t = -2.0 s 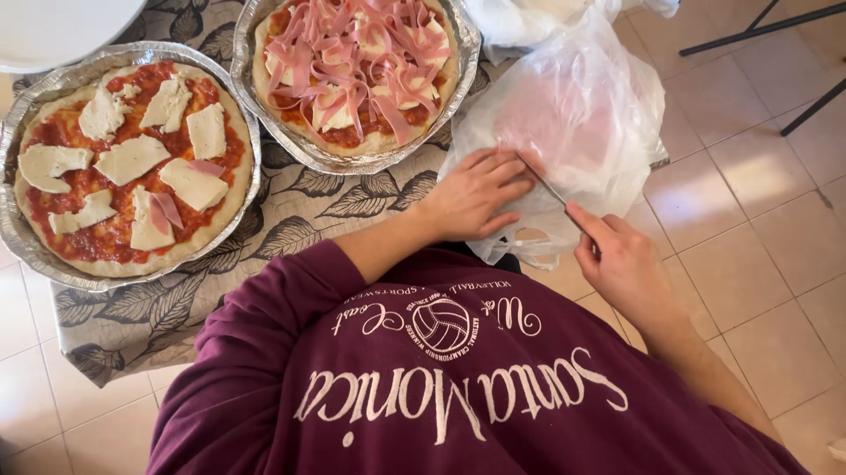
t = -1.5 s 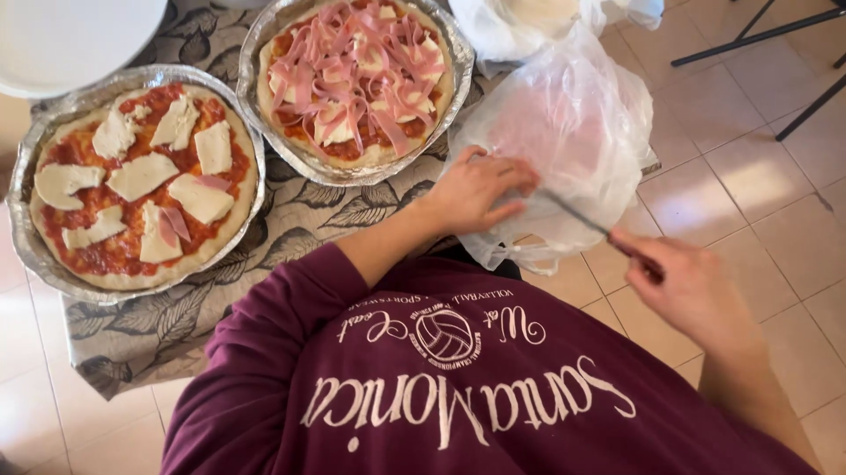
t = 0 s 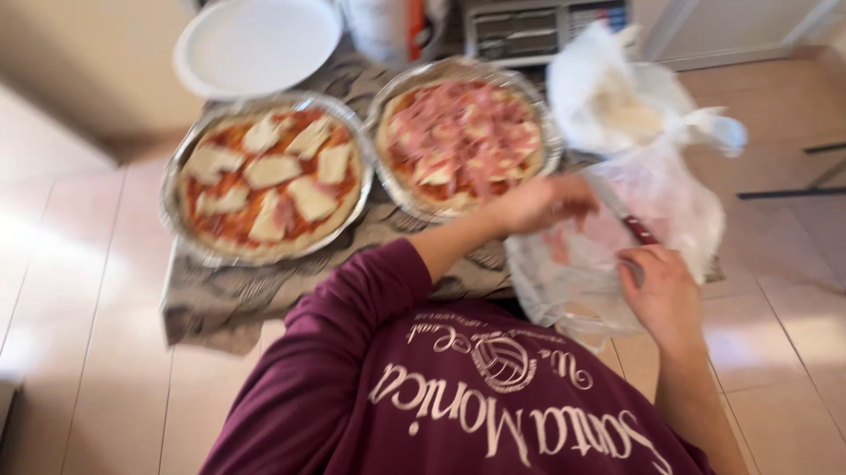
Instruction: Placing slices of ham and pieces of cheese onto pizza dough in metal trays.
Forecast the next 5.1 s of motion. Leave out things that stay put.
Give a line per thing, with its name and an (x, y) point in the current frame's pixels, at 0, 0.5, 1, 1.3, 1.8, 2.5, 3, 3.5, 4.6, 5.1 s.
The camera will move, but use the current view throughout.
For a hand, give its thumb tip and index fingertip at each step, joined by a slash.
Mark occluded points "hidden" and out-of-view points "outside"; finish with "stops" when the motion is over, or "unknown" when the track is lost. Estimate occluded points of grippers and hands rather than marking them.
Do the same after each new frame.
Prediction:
curved ham strip: (582, 211) (315, 171) (313, 158) stops
short ham strip: hidden hidden (282, 157) (285, 157) (288, 173) stops
small ham strip: hidden hidden hidden hidden hidden (463, 230) (351, 216) (245, 203) stops
left hand: (579, 214)/(594, 209) (315, 150)/(319, 145) (281, 171)/(290, 148) (297, 177)/(301, 149) (449, 259)/(448, 223) (468, 239)/(465, 227) (275, 157)/(292, 148) (219, 215)/(260, 183) (341, 208)/(350, 199) (300, 212)/(249, 156)
right hand: (625, 270)/(623, 258) (572, 267)/(569, 242) (589, 252)/(581, 235) (566, 246)/(569, 225) (582, 224)/(581, 216) (474, 238)/(469, 228) (527, 231)/(524, 212) (567, 247)/(564, 234) (490, 279)/(481, 257) (641, 230)/(660, 221)

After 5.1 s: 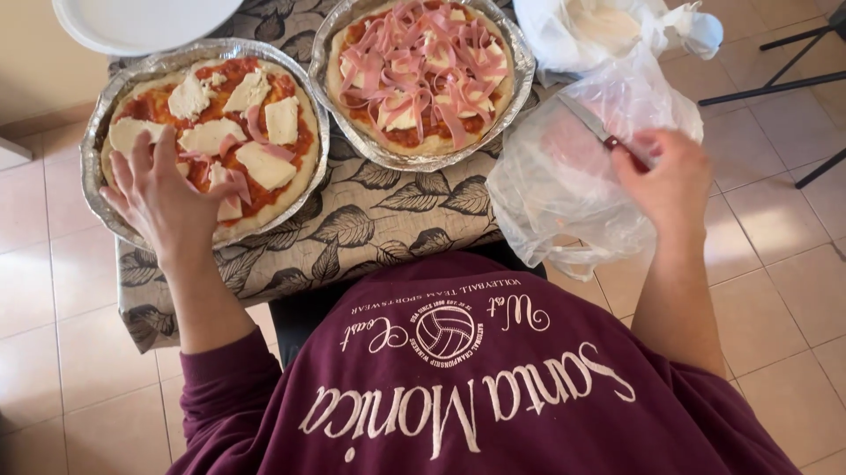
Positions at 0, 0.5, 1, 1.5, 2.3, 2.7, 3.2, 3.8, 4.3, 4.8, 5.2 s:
knife with red handle: (611, 141) (626, 132) (662, 129) (675, 120) (661, 91) (746, 16) (635, 160) (642, 190) (638, 175) (627, 154) (653, 168)
white plastic bag of ham: (601, 158) (601, 158) (601, 158) (596, 146) (599, 143) (636, 121) (626, 139) (627, 144) (624, 145) (620, 143) (627, 137)
clear plastic sheet: (545, 191) (545, 191) (545, 181) (496, 215) (402, 214) (389, 190) stops
left hand: (248, 186)/(172, 129) (382, 171)/(365, 123) (504, 228)/(526, 198) (428, 241)/(441, 225) (415, 246)/(450, 244) (549, 114)/(621, 67) (560, 150)/(557, 160) (568, 204)/(586, 217) (580, 211)/(579, 214) (568, 192)/(580, 201) (603, 191)/(602, 168)
right hand: (620, 153)/(639, 140) (650, 147)/(645, 129) (671, 160)/(675, 152) (649, 165)/(669, 146) (651, 116)/(650, 118) (727, 21)/outside (630, 183)/(633, 155) (632, 212)/(645, 192) (616, 198)/(635, 185) (628, 173)/(630, 154) (634, 184)/(642, 173)

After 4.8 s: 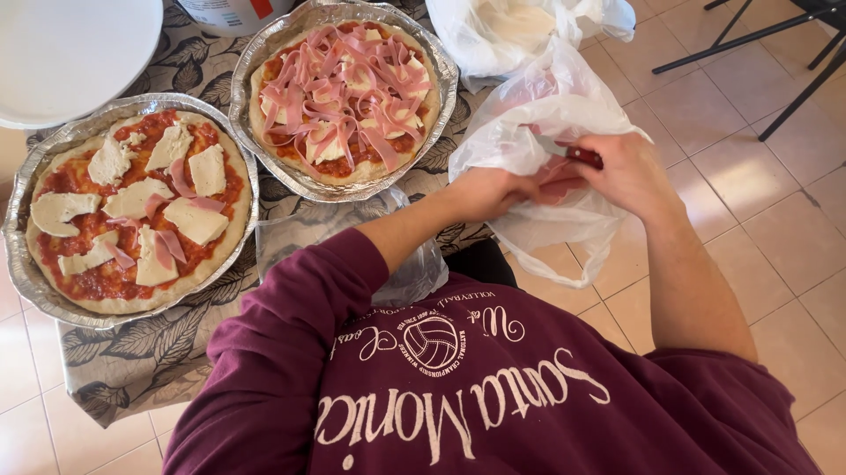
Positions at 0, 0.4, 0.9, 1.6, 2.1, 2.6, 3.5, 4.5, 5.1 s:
knife with red handle: (568, 152) (595, 162) (640, 119) (597, 61) (594, 58) (616, 71) (531, 99) (553, 117) (596, 95)
white plastic bag of ham: (549, 152) (554, 145) (576, 136) (550, 117) (547, 117) (561, 117) (532, 120) (539, 123) (537, 128)
ham slice: hidden hidden hidden hidden hidden (589, 95) (345, 242) (346, 255) (346, 255)
left hand: (519, 197)/(532, 204) (553, 191)/(550, 168) (531, 122)/(538, 112) (540, 101)/(542, 71) (568, 97)/(562, 75) (594, 102)/(603, 99) (358, 226)/(356, 205) (513, 165)/(499, 157) (548, 142)/(544, 149)
right hand: (572, 170)/(572, 152) (581, 180)/(587, 167) (645, 136)/(685, 75) (601, 78)/(598, 51) (602, 79)/(598, 51) (631, 90)/(637, 74) (524, 122)/(516, 98) (551, 134)/(541, 121) (593, 117)/(587, 104)

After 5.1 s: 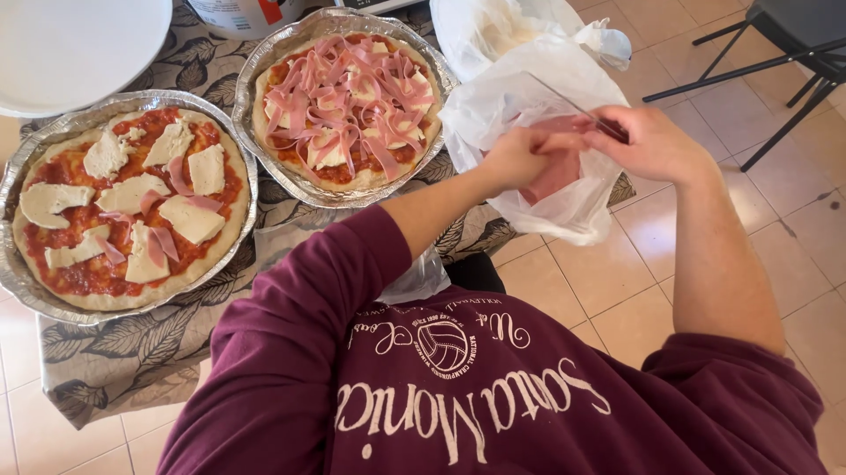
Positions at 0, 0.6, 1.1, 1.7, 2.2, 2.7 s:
knife with red handle: (592, 117) (624, 172) (571, 144) (575, 151) (587, 74) (604, 26)
white plastic bag of ham: (535, 145) (576, 166) (561, 152) (562, 160) (564, 131) (558, 107)
ham slice: (558, 142) (558, 116) (359, 233) (336, 221) (336, 221) hidden
left hand: (545, 160)/(540, 165) (544, 110)/(559, 111) (358, 236)/(360, 247) (473, 220)/(476, 219) (497, 180)/(501, 173) (496, 143)/(500, 132)
right hand: (590, 138)/(583, 126) (628, 203)/(632, 164) (573, 176)/(584, 152) (595, 160)/(592, 150) (592, 82)/(596, 81) (625, 17)/(622, 11)

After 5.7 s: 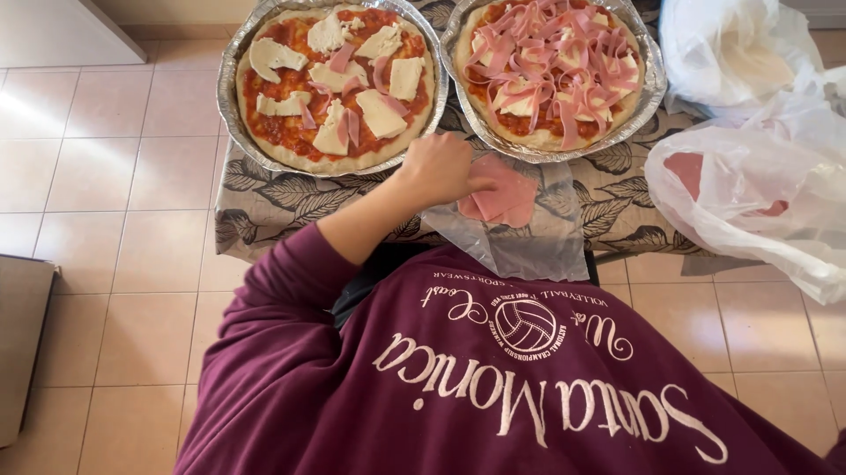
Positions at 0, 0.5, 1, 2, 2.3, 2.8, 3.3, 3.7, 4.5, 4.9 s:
knife with red handle: hidden hidden hidden hidden hidden (559, 170) (633, 159) (603, 132) (565, 177) (561, 150)
clear plastic sheet: (518, 227) (518, 227) (518, 227) (518, 227) (518, 227) (520, 217) (518, 202) (505, 208) stops
ham slice: (492, 205) (492, 205) (492, 205) (492, 205) (492, 205) (504, 198) (573, 204) (572, 191) (503, 189) (504, 179)
ham slice: (502, 185) (499, 183) (526, 173) (491, 191) (492, 191) (504, 192) (577, 200) (573, 186) (506, 176) (504, 174)
left hand: (496, 187)/(455, 167) (502, 181)/(486, 166) (529, 173)/(528, 152) (481, 167)/(471, 164) (500, 163)/(498, 156) (487, 201)/(480, 167) (451, 238)/(460, 169) (459, 205)/(481, 143) (511, 186)/(500, 195) (515, 197)/(498, 186)

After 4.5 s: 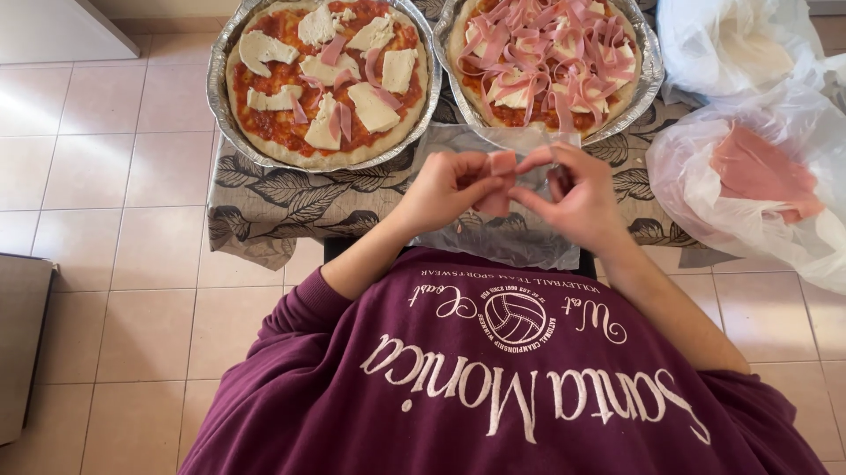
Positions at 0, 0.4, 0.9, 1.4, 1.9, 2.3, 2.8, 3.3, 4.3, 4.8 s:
knife with red handle: (559, 174) (555, 147) (550, 143) (567, 157) (535, 179) (499, 162) (542, 164) (488, 164) (522, 177) (491, 184)
ham slice: (497, 187) (498, 178) (480, 191) (489, 205) (469, 197) stops
ham slice: (500, 174) (498, 173) (482, 178) (495, 192) (470, 193) stops
left hand: (505, 185)/(494, 194) (508, 195)/(492, 185) (486, 178)/(484, 125) (473, 203)/(496, 166) (453, 205)/(462, 192) (480, 245)/(488, 197) (480, 244)/(486, 193) (483, 247)/(487, 191) (481, 249)/(481, 202) (438, 216)/(440, 205)
right hand: (511, 185)/(524, 166) (517, 168)/(520, 166) (507, 182)/(531, 166) (537, 201)/(540, 167) (543, 191)/(529, 167) (533, 163)/(502, 155) (616, 172)/(555, 164) (529, 168)/(480, 158) (557, 178)/(515, 172) (521, 189)/(478, 179)

